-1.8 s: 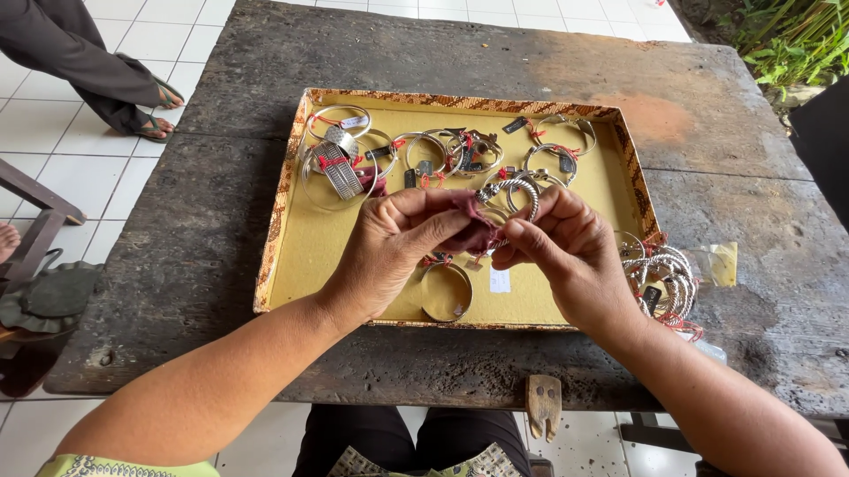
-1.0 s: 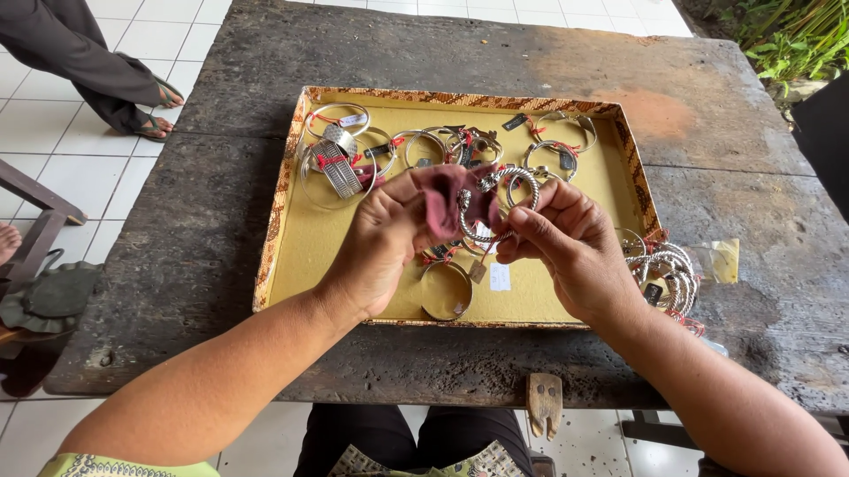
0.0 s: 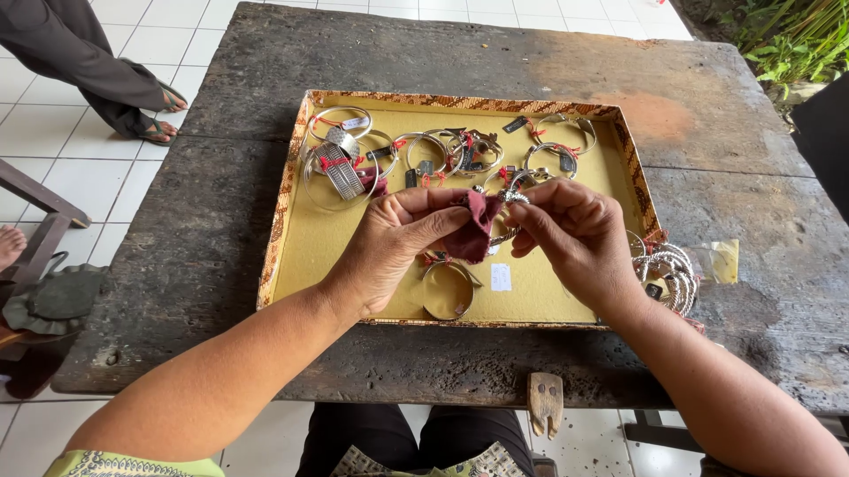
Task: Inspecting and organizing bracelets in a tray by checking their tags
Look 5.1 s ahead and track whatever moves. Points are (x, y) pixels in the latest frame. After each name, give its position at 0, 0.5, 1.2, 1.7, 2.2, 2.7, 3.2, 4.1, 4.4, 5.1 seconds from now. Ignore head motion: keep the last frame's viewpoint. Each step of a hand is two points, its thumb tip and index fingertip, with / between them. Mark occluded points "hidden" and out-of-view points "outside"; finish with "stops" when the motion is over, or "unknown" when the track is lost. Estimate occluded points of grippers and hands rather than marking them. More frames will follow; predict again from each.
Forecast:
twisted silver cuff bracelet: (501, 217) (493, 221) (493, 208) (481, 202) (480, 211) (481, 226) (472, 220) (482, 246) (472, 233) (477, 251)
maroon polishing cloth: (472, 227) (460, 220) (469, 249) (476, 249) (496, 233) (513, 212) (548, 167) (503, 218) (496, 196) (492, 233)
left hand: (474, 211)/(482, 201) (459, 196)/(468, 210) (477, 221)/(480, 230) (489, 227)/(485, 238) (494, 253)/(493, 227) (483, 236)/(488, 208) (457, 205)/(465, 197) (469, 217)/(475, 220) (456, 208)/(461, 212) (472, 225)/(477, 240)
right hand: (512, 211)/(511, 209) (509, 220)/(505, 221) (512, 211)/(507, 213) (536, 213)/(529, 190) (500, 223)/(495, 217) (527, 187)/(523, 175) (597, 151)/(588, 150) (518, 203)/(517, 206) (509, 216)/(505, 217) (496, 248)/(491, 233)

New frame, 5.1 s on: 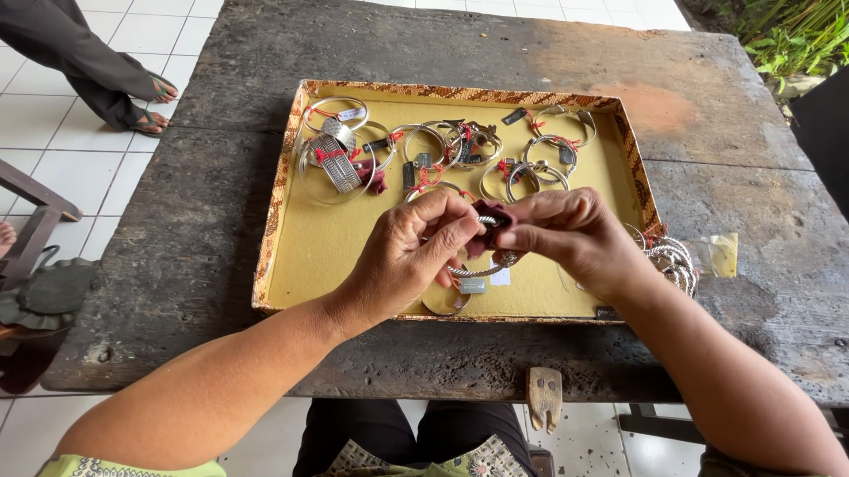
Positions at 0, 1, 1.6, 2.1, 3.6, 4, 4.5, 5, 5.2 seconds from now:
twisted silver cuff bracelet: (478, 245) (478, 209) (472, 220) (469, 208) (484, 227) (483, 228) (478, 214) (471, 214) (466, 214)
maroon polishing cloth: (492, 227) (495, 187) (495, 225) (496, 231) (500, 204) (498, 206) (508, 239) (520, 214) (491, 228)
left hand: (473, 219)/(477, 233) (456, 204)/(457, 216) (459, 210)/(466, 209) (449, 187)/(459, 189) (488, 241)/(481, 229) (485, 243)/(479, 233) (470, 214)/(482, 192) (465, 205)/(466, 192) (460, 203)/(463, 195)
right hand: (497, 242)/(491, 226) (514, 193)/(497, 196) (483, 242)/(479, 219) (492, 236)/(480, 201) (500, 229)/(500, 214) (498, 231)/(501, 216) (491, 229)/(490, 215) (515, 203)/(510, 182) (486, 226)/(480, 192)

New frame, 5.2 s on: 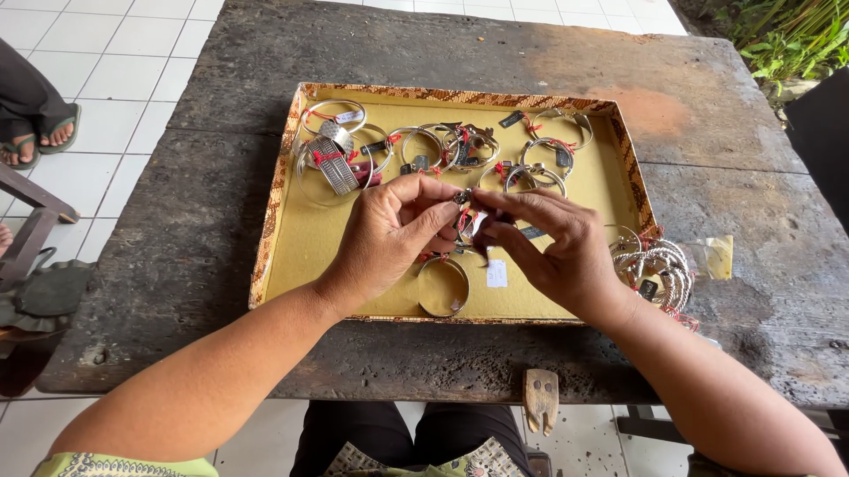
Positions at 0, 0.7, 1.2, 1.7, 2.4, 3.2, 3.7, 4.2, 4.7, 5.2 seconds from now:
twisted silver cuff bracelet: (463, 216) (470, 228) (469, 239) (466, 234) (461, 238) (470, 239) (476, 244) (479, 238) (504, 231) (453, 200)
maroon polishing cloth: (488, 231) (490, 231) (481, 203) (481, 217) (474, 228) (500, 210) (493, 219) (488, 228) (479, 248) (564, 176)
left hand: (457, 205)/(461, 197) (464, 206)/(468, 201) (464, 213)/(466, 210) (472, 225)/(472, 211) (458, 216)/(463, 214) (483, 223)/(484, 240) (477, 223)/(477, 234) (461, 200)/(472, 200) (470, 212)/(474, 207) (444, 204)/(436, 212)
right hand: (483, 229)/(477, 194) (501, 202)/(500, 212) (483, 227)/(493, 220) (478, 218)/(467, 215) (481, 230)/(473, 226) (497, 215)/(493, 206) (493, 221)/(489, 218) (492, 221)/(483, 225) (478, 225)/(470, 249) (601, 185)/(580, 170)

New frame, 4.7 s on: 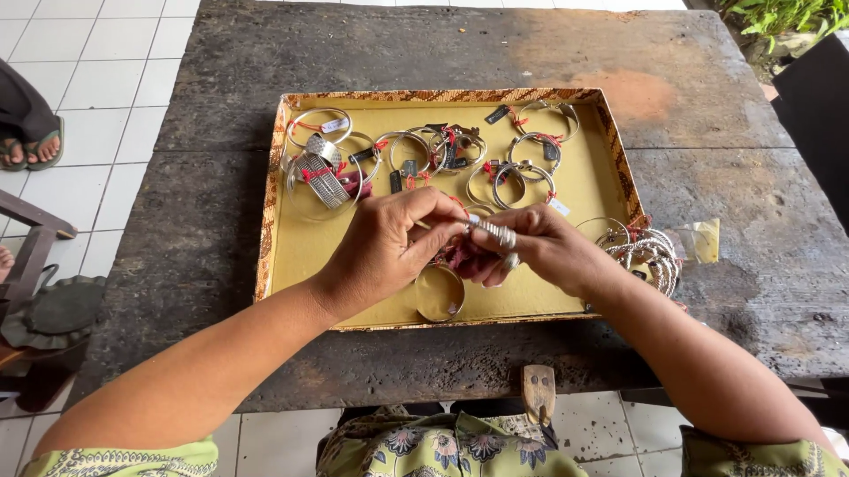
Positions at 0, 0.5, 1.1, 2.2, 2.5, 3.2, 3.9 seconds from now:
twisted silver cuff bracelet: (492, 240) (441, 211) (460, 216) (466, 215) (473, 227) (474, 231) (465, 237)
maroon polishing cloth: (470, 257) (545, 190) (457, 245) (469, 219) (464, 219) (453, 222) (468, 237)
left hand: (458, 225)/(461, 220) (433, 217)/(426, 224) (449, 229)/(444, 234) (452, 235)/(449, 238) (463, 255)/(454, 254) (464, 265)/(454, 265) (453, 245)/(451, 249)
right hand: (467, 235)/(462, 258) (580, 200)/(561, 182) (454, 244)/(451, 234) (479, 219)/(465, 210) (470, 230)/(466, 212) (475, 225)/(464, 236) (476, 226)/(471, 228)

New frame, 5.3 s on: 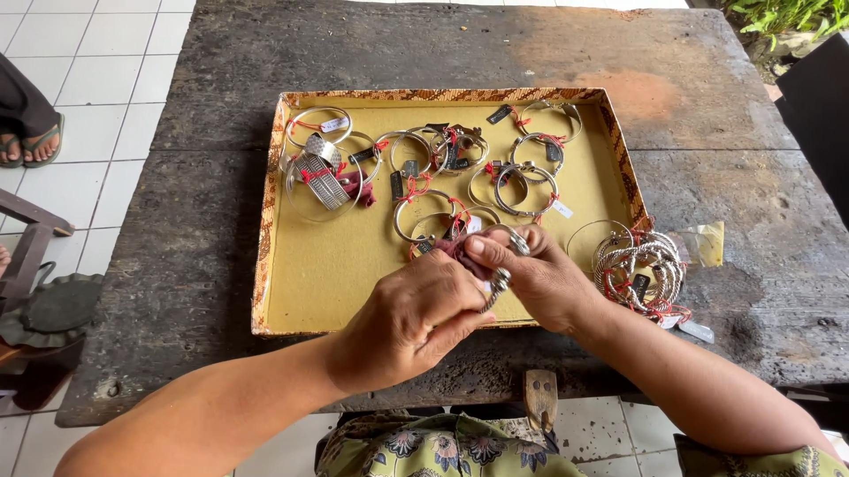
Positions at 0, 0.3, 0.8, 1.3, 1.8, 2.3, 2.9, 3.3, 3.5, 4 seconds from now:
twisted silver cuff bracelet: (499, 268) (501, 273) (475, 257) (480, 258) (496, 253) (431, 190) (468, 234) (457, 225) stops
maroon polishing cloth: (462, 253) (460, 252) (468, 235) (467, 251) (478, 254) (509, 185) (481, 236) (482, 220) (492, 193) (513, 221)
left hand: (489, 316)/(481, 311) (503, 323)/(492, 316) (471, 286)/(459, 287) (480, 304)/(462, 302) (476, 285)/(459, 285) (398, 195)/(403, 206) (443, 234)/(446, 238) (429, 218)/(434, 227) (440, 227)/(444, 235) (432, 215)/(434, 218)
right hand: (469, 246)/(462, 265) (466, 254)/(447, 247) (476, 242)/(477, 222) (479, 239)/(474, 258) (474, 253)/(476, 276) (524, 176)/(493, 172) (488, 225)/(484, 230) (509, 200)/(483, 199) (493, 214)/(472, 175) (483, 239)/(486, 228)

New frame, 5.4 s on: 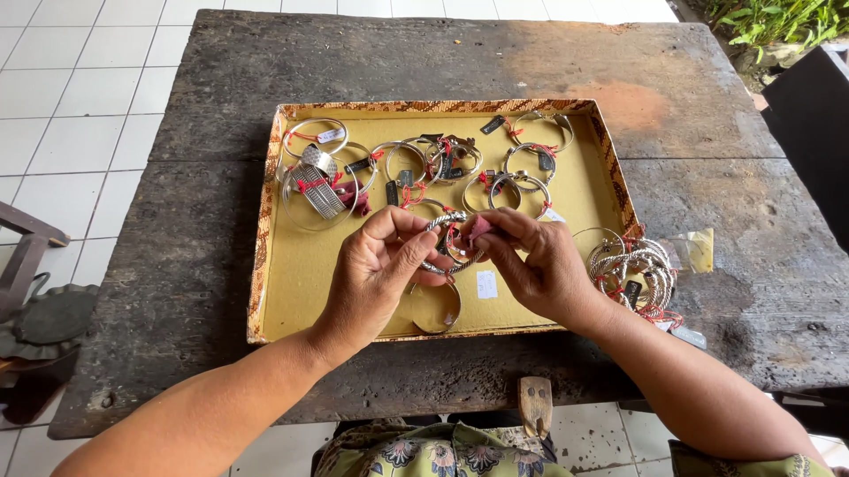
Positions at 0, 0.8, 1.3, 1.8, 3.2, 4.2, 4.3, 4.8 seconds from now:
twisted silver cuff bracelet: (446, 242) (449, 233) (450, 232) (448, 240) (469, 249) (479, 250) (477, 261) (467, 257)
maroon polishing cloth: (474, 233) (499, 200) (498, 208) (479, 246) (490, 232) (503, 257) (506, 263) (505, 256)
left hand: (431, 234)/(436, 233) (422, 227)/(428, 225) (428, 228)/(433, 225) (436, 237)/(443, 226) (456, 252)/(459, 241) (454, 260)/(461, 249) (460, 269)/(468, 257) (448, 248)/(452, 241)
right hand: (479, 237)/(469, 224) (505, 194)/(478, 191) (503, 205)/(474, 193) (472, 242)/(464, 231) (486, 227)/(470, 242) (500, 247)/(481, 262) (500, 249)/(483, 270) (503, 257)/(472, 251)

